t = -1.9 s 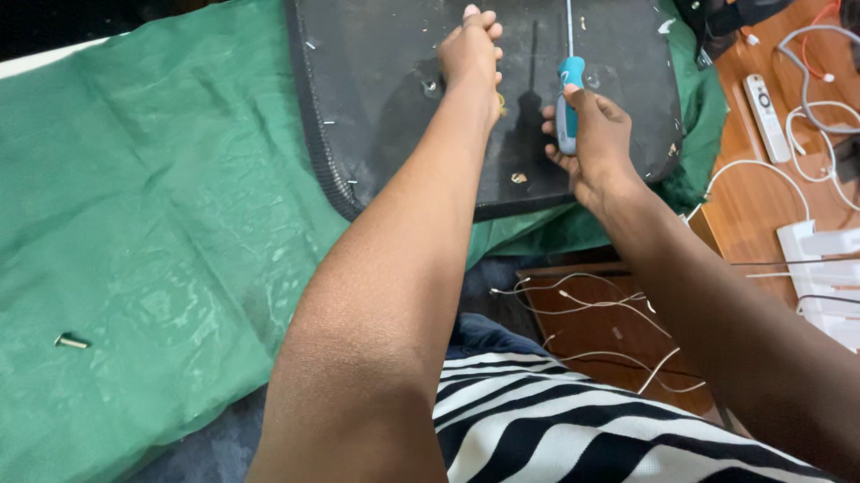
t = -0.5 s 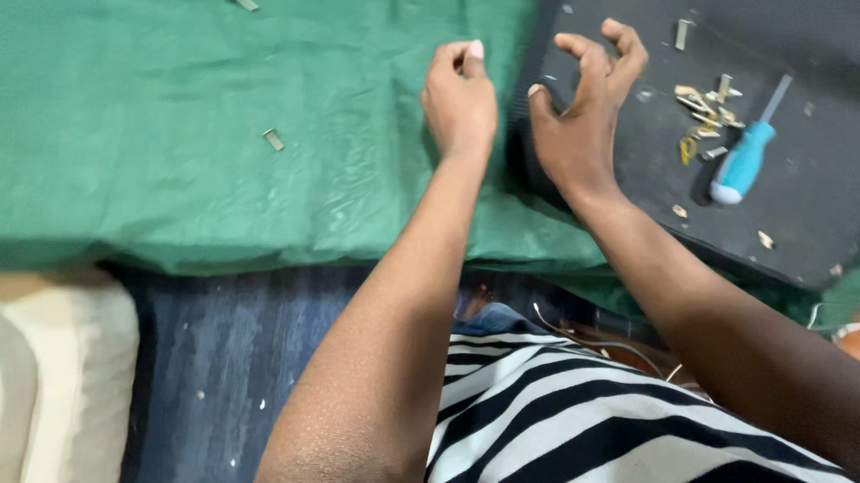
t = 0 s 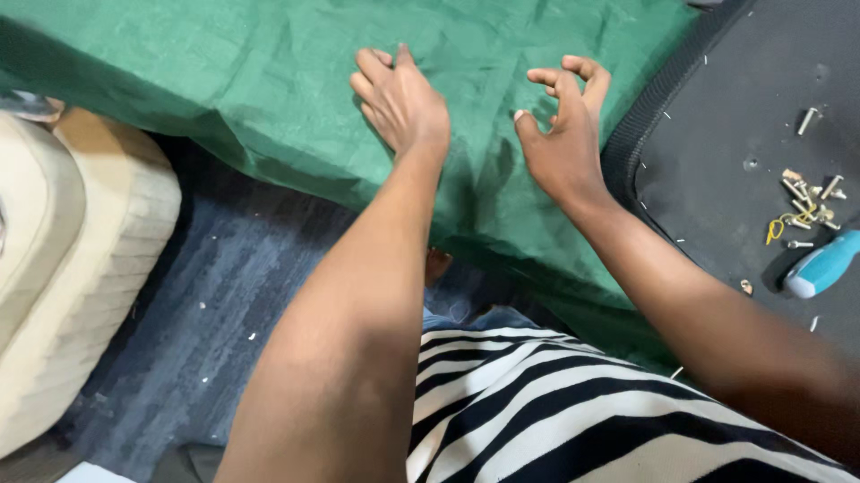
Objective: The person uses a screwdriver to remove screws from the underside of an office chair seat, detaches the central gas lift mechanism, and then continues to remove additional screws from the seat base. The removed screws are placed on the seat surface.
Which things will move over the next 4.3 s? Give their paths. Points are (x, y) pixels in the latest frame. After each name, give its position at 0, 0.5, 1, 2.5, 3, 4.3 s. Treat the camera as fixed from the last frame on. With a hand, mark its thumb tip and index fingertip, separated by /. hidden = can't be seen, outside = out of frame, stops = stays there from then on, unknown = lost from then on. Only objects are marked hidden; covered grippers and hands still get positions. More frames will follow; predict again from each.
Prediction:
teal-handled screwdriver: (844, 248) (844, 248) (844, 248) (844, 248) (844, 248) (846, 293)
brass screw: (500, 144) (531, 136) (560, 129) (690, 153) outside hidden
brass screw: outside outside outside (667, 137) outside hidden
left hand: (412, 83)/(403, 53) (377, 68)/(378, 60) (487, 43)/(484, 31) (653, 133)/(659, 138) (845, 251)/(850, 246) outside/(836, 146)
right hand: (523, 118)/(535, 76) (523, 108)/(522, 86) (563, 108)/(555, 110) (683, 133)/(668, 141) outside/(857, 249) (849, 315)/outside

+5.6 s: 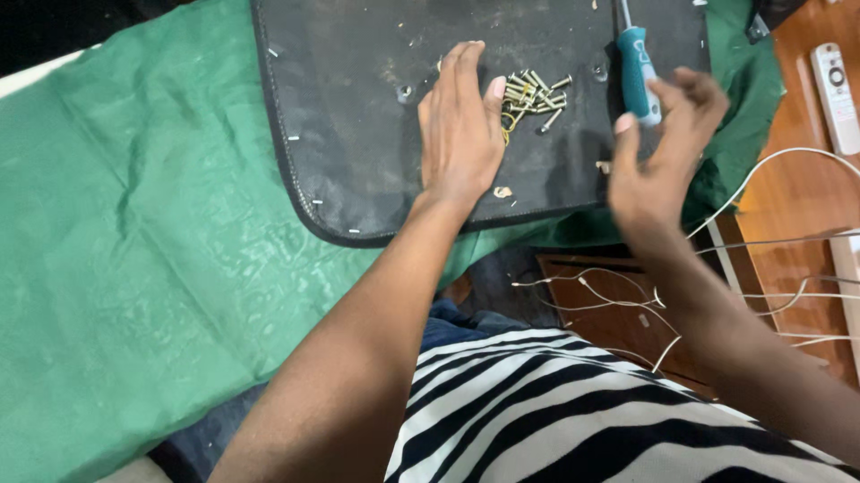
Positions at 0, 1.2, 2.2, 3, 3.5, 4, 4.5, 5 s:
teal-handled screwdriver: (632, 47) (632, 47) (632, 47) (632, 47) (632, 47) (637, 76) (834, 88) outside
brass screw: (551, 121) (591, 212) (767, 216) (750, 207) (756, 209) (771, 212) (771, 212) (788, 217)
pile of brass screws: (532, 94) (554, 115) stops
left hand: (496, 81)/(474, 44) (507, 115)/(499, 90) (720, 224)/(735, 214) (698, 221)/(707, 209) (697, 227)/(707, 213) (679, 163)/(710, 149) outside (785, 216)/(782, 179)
right hand: (626, 124)/(647, 95) (607, 220)/(602, 209) (777, 214)/(784, 203) (733, 199)/(744, 189) (733, 200)/(741, 195) (795, 172)/(795, 171) outside outside

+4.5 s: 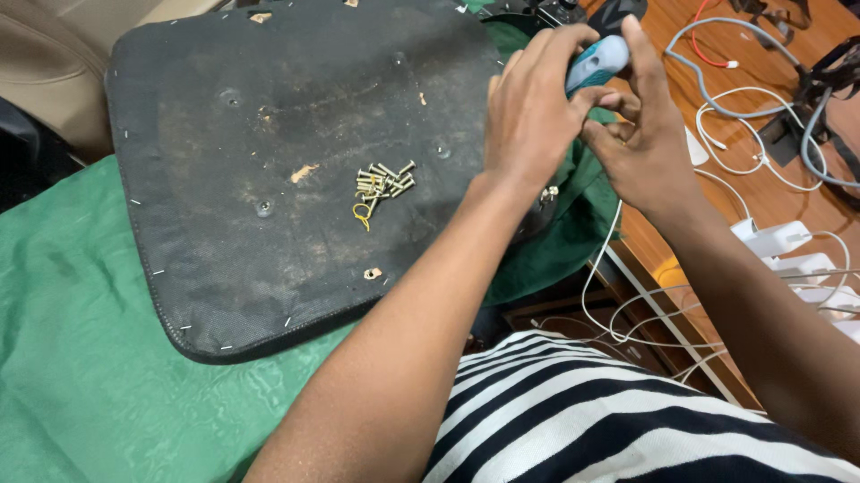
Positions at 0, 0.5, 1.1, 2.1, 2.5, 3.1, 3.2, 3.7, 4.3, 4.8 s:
teal-handled screwdriver: (589, 72) (696, 98) (648, 118) (651, 122) (649, 127) (647, 122) (647, 124) (645, 120) (643, 124) (643, 127)
brass screw: (551, 192) (568, 187) (561, 185) (569, 189) stops
left hand: (607, 93)/(588, 33) (572, 187)/(552, 159) (562, 191)/(559, 185) (540, 183)/(543, 172) (537, 182)/(543, 174) (537, 184)/(544, 177) (537, 184)/(543, 177) (537, 184)/(544, 177) (538, 186)/(545, 180) (535, 189)/(543, 185)
right hand: (589, 128)/(632, 36) (733, 106)/(813, 29) (670, 119)/(753, 41) (690, 117)/(755, 41) (682, 123)/(754, 55) (680, 120)/(754, 49) (676, 121)/(750, 54) (678, 119)/(751, 47) (687, 116)/(744, 54) (675, 125)/(740, 56)

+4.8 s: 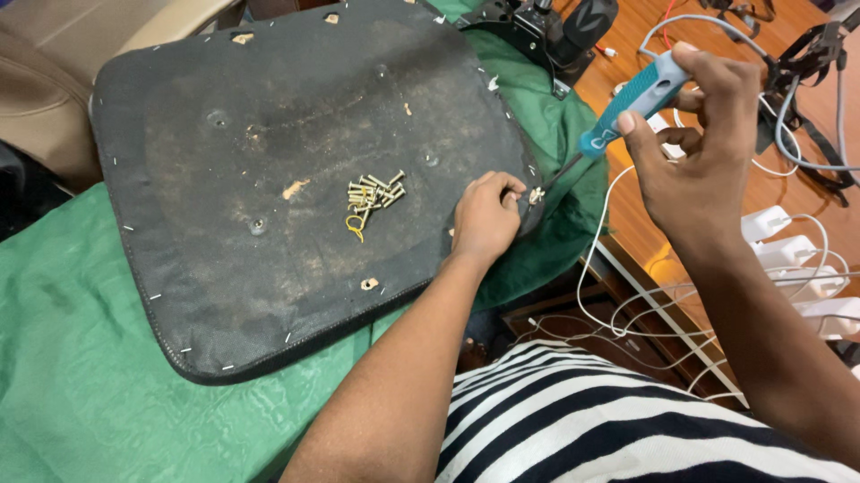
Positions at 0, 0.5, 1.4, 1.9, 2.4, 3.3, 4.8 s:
teal-handled screwdriver: (607, 129) (599, 128) (596, 127) (595, 149) (606, 144) (602, 140) (613, 129)
left hand: (511, 194)/(518, 190) (508, 201)/(514, 196) (506, 206)/(512, 201) (504, 212)/(511, 208) stops
right hand: (631, 124)/(680, 57) (624, 123)/(669, 55) (618, 127)/(658, 54) (607, 142)/(665, 82) (641, 144)/(686, 79) (619, 137)/(665, 69) (642, 126)/(687, 62)

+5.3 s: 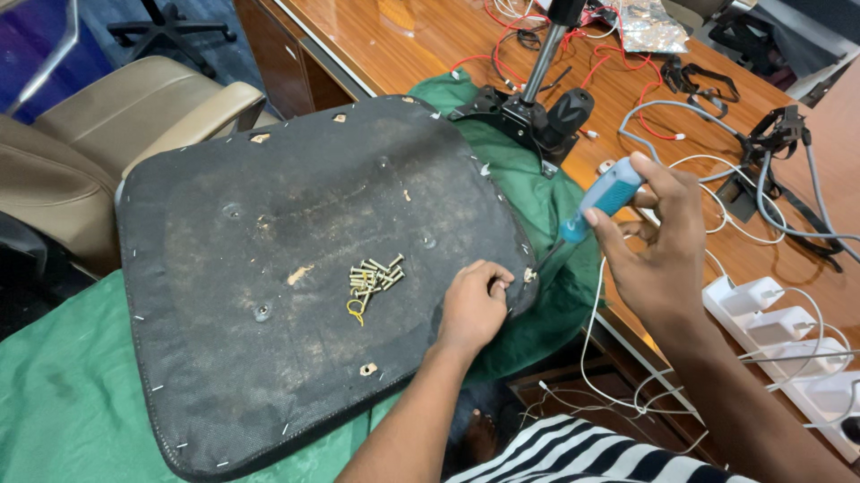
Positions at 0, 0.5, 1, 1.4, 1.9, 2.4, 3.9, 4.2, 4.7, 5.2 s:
teal-handled screwdriver: (583, 220) (580, 230) (589, 231) (591, 238) (584, 244) (589, 236) (587, 223) (586, 227) (583, 219) (578, 216)
left hand: (499, 283)/(506, 279) (499, 287)/(506, 282) (503, 281)/(507, 276) (498, 277)/(502, 272) (483, 269)/(470, 250) (489, 261)/(475, 239) stops
right hand: (592, 217)/(635, 154) (589, 225)/(635, 162) (596, 224)/(634, 170) (595, 228)/(635, 172) (590, 235)/(628, 192) (592, 217)/(629, 188) (592, 220)/(634, 171) (589, 226)/(633, 176) (593, 217)/(628, 168) (585, 209)/(622, 160)

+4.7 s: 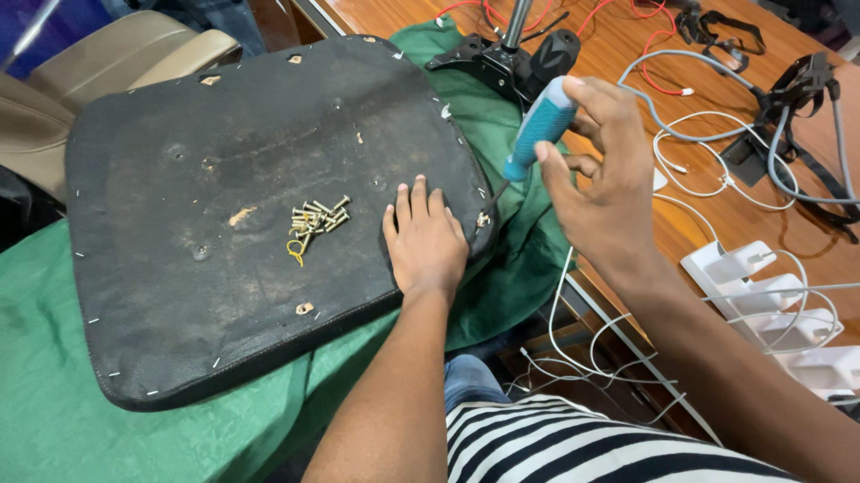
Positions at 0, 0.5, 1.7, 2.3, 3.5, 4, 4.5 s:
teal-handled screwdriver: (524, 154) (520, 151) (531, 161) (585, 170) (509, 163) (585, 138) (551, 157)
left hand: (447, 212)/(435, 190) (448, 212)/(436, 191) (450, 212)/(439, 193) (450, 211)/(438, 191) (453, 223)/(457, 203) (472, 221)/(473, 211) (488, 217)/(481, 211)
right hand: (539, 154)/(572, 88) (531, 146)/(565, 78) (546, 144)/(591, 85) (624, 145)/(675, 123) (536, 154)/(570, 85) (616, 132)/(662, 73) (578, 148)/(622, 95)

